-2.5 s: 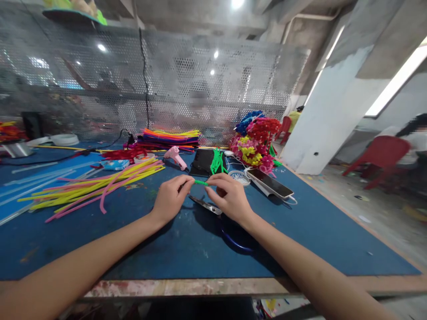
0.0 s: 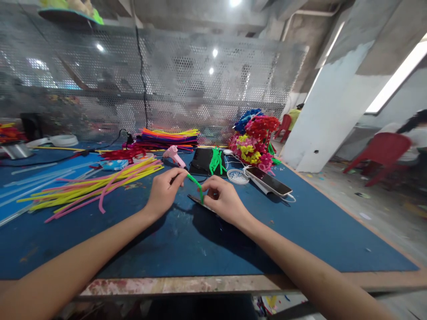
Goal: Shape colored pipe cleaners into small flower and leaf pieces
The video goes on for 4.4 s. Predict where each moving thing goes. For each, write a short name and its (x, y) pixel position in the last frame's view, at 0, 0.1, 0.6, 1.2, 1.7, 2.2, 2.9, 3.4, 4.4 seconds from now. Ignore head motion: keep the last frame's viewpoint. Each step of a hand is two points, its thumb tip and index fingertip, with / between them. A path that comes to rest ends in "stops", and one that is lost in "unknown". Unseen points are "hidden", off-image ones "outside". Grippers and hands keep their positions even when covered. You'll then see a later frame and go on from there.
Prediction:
left hand: (187, 173)/(188, 178) (187, 174)/(189, 178) (187, 175)/(190, 178) (186, 173)/(189, 178) (187, 174)/(189, 178) (186, 173)/(188, 177) (199, 192)/(200, 192) (200, 187)/(203, 191) (200, 184)/(203, 188)
right hand: (204, 195)/(200, 194) (206, 196)/(199, 196) (208, 177)/(209, 176) (204, 197)/(201, 195) (213, 195)/(202, 191) (205, 184)/(203, 186) (202, 185)/(208, 193) (205, 185)/(208, 186) (205, 185)/(207, 191)

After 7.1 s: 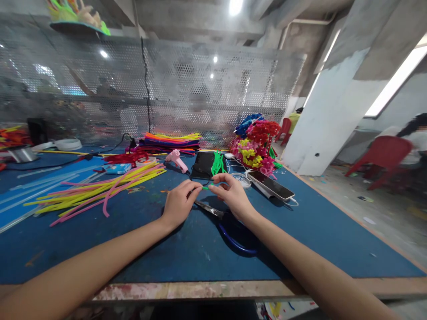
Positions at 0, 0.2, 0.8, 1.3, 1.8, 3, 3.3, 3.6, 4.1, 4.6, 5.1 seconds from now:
green pipe cleaner: (206, 188) (206, 188) (204, 187) (205, 188) (204, 187) (204, 187) (203, 185) (204, 184) (159, 211) stops
right hand: (209, 186)/(209, 183) (210, 186)/(211, 185) (208, 191)/(206, 191) (209, 185)/(213, 185) (209, 188)/(209, 194) (210, 193)/(209, 192) (207, 188)/(207, 188) (211, 184)/(209, 184) (208, 189)/(205, 188) (208, 190)/(204, 194) (209, 197)/(205, 196)

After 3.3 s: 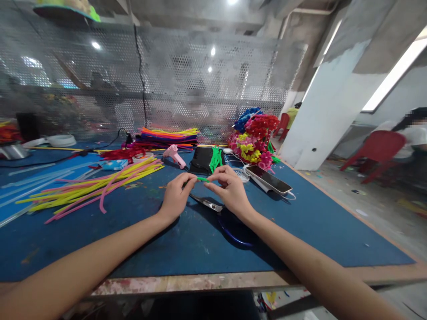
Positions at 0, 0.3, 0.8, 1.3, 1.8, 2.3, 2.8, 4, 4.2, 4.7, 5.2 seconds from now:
green pipe cleaner: (202, 180) (202, 179) (157, 206) (158, 210) (157, 208) (157, 209) (158, 207) (153, 196) (138, 208) hidden hidden
blue-handled scissors: (224, 218) (224, 218) (224, 218) (224, 218) (224, 218) (224, 218) (224, 218) (224, 218) (225, 215) (224, 211) (206, 185)
left hand: (196, 179)/(198, 183) (197, 179)/(198, 182) (201, 184)/(202, 185) (201, 185)/(203, 187) (200, 188)/(202, 190) (202, 188)/(202, 191) (204, 191)/(205, 193) (197, 188)/(200, 189) (187, 178)/(187, 179) (177, 171)/(175, 175) (176, 170)/(176, 172)
right hand: (206, 183)/(205, 182) (210, 178)/(208, 178) (206, 184)/(204, 183) (206, 184)/(203, 189) (207, 192)/(204, 190) (204, 190)/(203, 189) (206, 190)/(206, 194) (206, 190)/(210, 195) (225, 209)/(229, 206) (222, 217)/(232, 212) (193, 181)/(203, 197)

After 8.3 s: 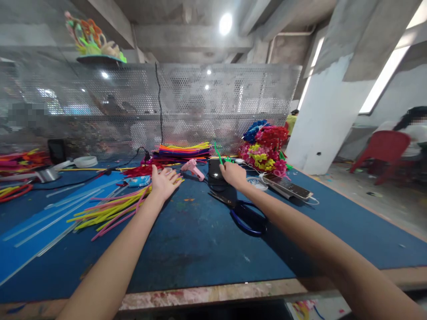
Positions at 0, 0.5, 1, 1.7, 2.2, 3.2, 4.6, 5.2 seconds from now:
bunch of green pipe cleaner stems: hidden (229, 160) (179, 151) (153, 172) (159, 174) (175, 168) (231, 163) (225, 150)
left hand: (155, 163)/(170, 166) (160, 164)/(167, 163) (180, 161)/(181, 160) (150, 156)/(153, 168) (156, 151)/(158, 170) (170, 147)/(172, 165) unknown

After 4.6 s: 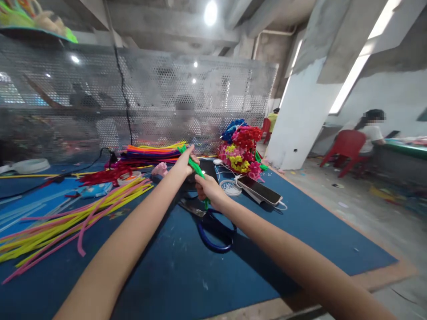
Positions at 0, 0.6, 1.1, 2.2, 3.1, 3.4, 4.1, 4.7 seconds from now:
bunch of green pipe cleaner stems: (197, 170) (197, 153) (195, 166) (201, 164) (202, 177) stops
bunch of yellow and pink pipe cleaners: (73, 221) (73, 221) (73, 221) (73, 221) (73, 221) (73, 221) (84, 228) (82, 239)
right hand: (194, 176)/(199, 180) (200, 152)/(204, 163) (198, 153)/(202, 163) (201, 159)/(200, 155) (203, 157)/(204, 150) (196, 152)/(196, 146) (129, 200)/(129, 202) (120, 200)/(118, 198)

